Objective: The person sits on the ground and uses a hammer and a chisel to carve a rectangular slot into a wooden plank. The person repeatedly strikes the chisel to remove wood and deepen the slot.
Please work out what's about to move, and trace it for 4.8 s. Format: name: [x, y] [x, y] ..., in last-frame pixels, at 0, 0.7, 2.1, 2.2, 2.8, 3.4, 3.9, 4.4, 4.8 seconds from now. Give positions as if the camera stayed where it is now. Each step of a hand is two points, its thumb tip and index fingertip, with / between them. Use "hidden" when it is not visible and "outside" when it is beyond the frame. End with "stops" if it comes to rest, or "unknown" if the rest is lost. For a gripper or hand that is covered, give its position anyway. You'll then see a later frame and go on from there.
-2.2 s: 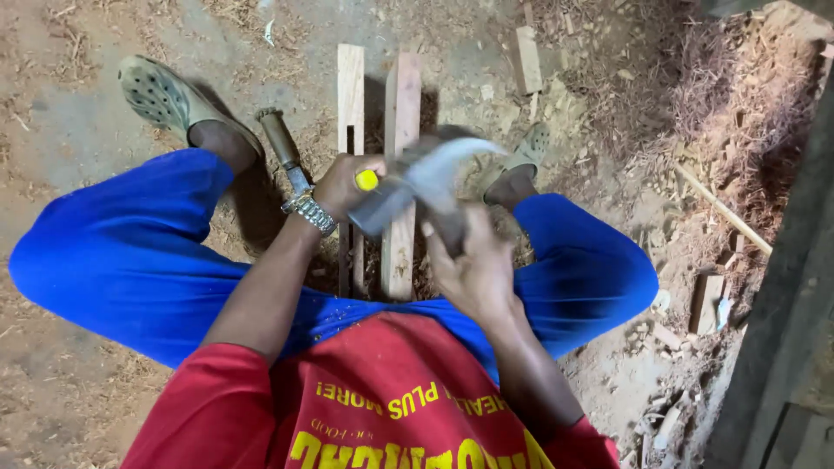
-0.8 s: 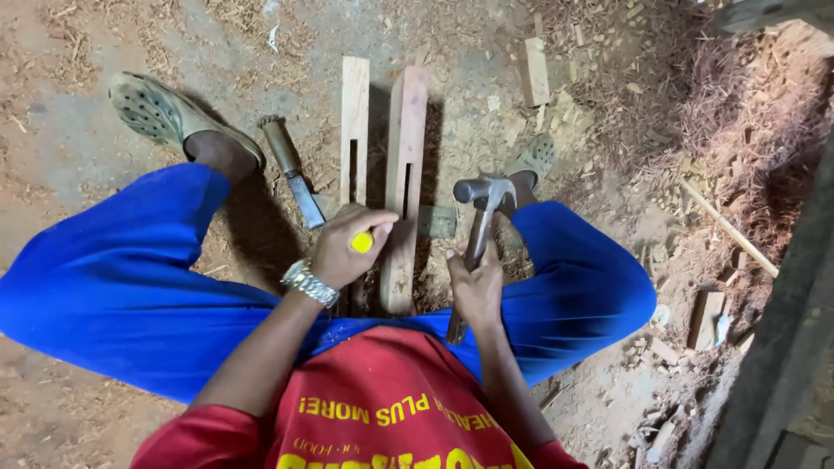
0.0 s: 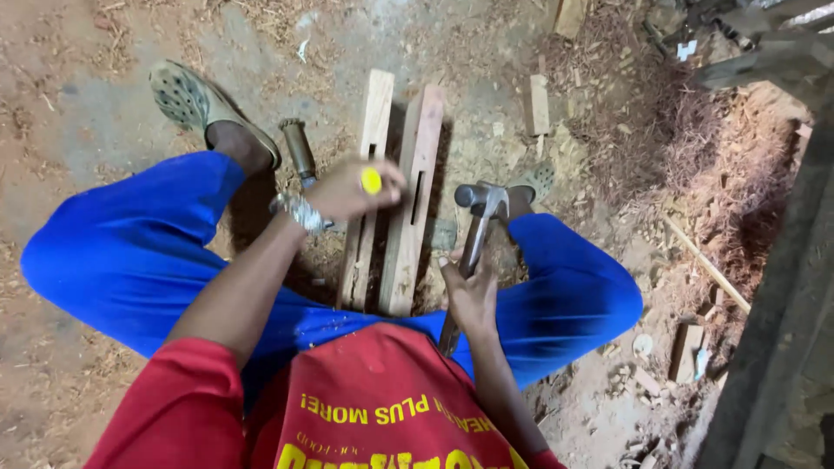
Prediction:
claw hammer: [473, 248] [466, 257] [485, 257] [487, 257] [413, 309] [403, 318] [392, 360] [394, 345] [397, 298]
yellow-handled chisel: [371, 182] [360, 240] [364, 208] [365, 220] [359, 238] [358, 235] [354, 240] stops
left hand: [395, 204]/[400, 196] [365, 276]/[381, 265] [369, 203]/[372, 176] [378, 226]/[376, 206] [366, 272]/[378, 257] [364, 259]/[379, 246] [350, 259]/[374, 260] [349, 271]/[379, 262] [358, 267]/[377, 260]
right hand: [444, 265]/[457, 259] [439, 273]/[451, 269] [457, 272]/[468, 269] [459, 272]/[470, 269] [416, 312]/[422, 297] [405, 316]/[416, 305] [403, 346]/[405, 322] [409, 325]/[406, 307] [403, 322]/[403, 300]

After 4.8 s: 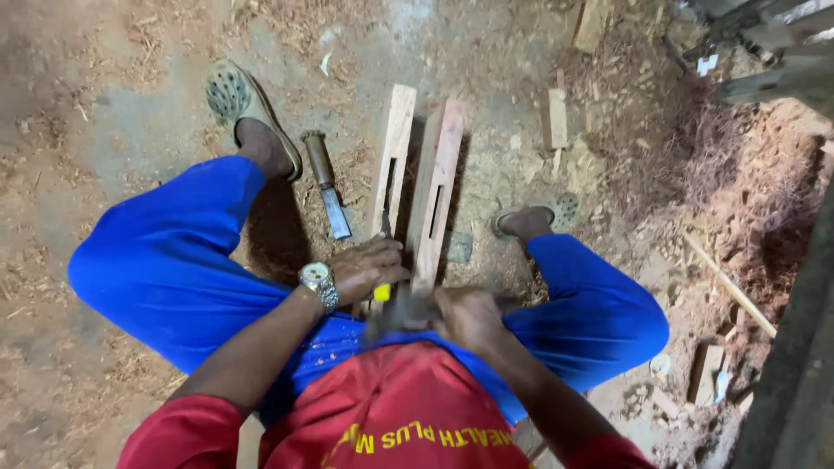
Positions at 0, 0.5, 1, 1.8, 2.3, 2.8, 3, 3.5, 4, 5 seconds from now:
claw hammer: [424, 314] [418, 299] [428, 313] [414, 323] [426, 338] [428, 348] [424, 312] [416, 346] [420, 314] [416, 351]
yellow-handled chisel: [384, 258] [389, 239] [387, 249] [382, 245] [387, 255] [383, 250] [383, 258] [381, 253] [387, 224] [384, 253]
left hand: [384, 282]/[403, 275] [392, 265]/[406, 257] [385, 278]/[407, 265] [378, 265]/[394, 260] [382, 275]/[394, 274] [376, 276]/[394, 272] [379, 277]/[394, 274] [369, 282]/[396, 270] [407, 224]/[411, 218] [385, 280]/[409, 268]
right hand: [429, 338]/[429, 317] [431, 319]/[434, 296] [433, 319]/[444, 304] [428, 325]/[428, 313] [421, 332]/[440, 318] [420, 327]/[439, 325] [436, 317]/[442, 309] [425, 325]/[435, 318] [420, 315]/[428, 303] [422, 334]/[432, 328]

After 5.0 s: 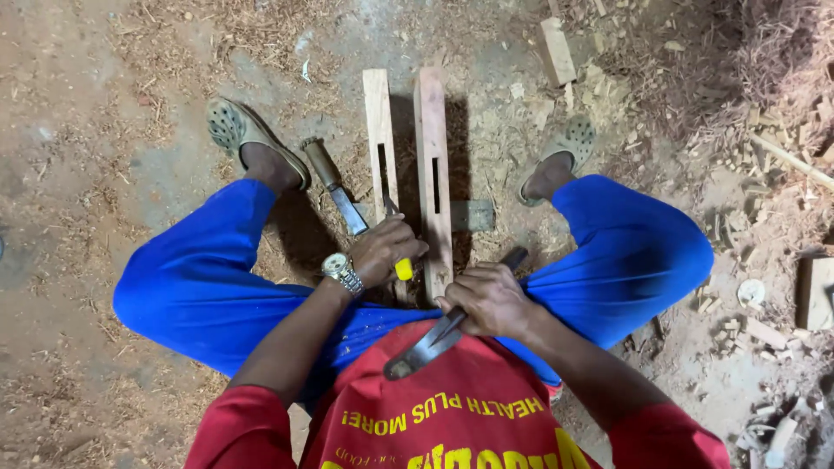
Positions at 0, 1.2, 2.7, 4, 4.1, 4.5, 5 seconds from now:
claw hammer: [447, 328] [441, 246] [459, 273] [459, 267] [461, 260] [452, 266] [452, 255]
yellow-handled chisel: [397, 240] [395, 224] [401, 237] [397, 214] [398, 212] [397, 229] [393, 203]
left hand: [406, 265]/[425, 248] [409, 249]/[416, 236] [403, 264]/[420, 260] [402, 243]/[412, 238] [400, 246]/[412, 238] [400, 254]/[412, 242] [404, 246]/[416, 237]
right hand: [450, 310]/[457, 303] [466, 275]/[454, 250] [469, 275]/[474, 262] [470, 281]/[471, 264] [471, 275]/[472, 259] [465, 274]/[463, 259] [460, 260]/[466, 251]

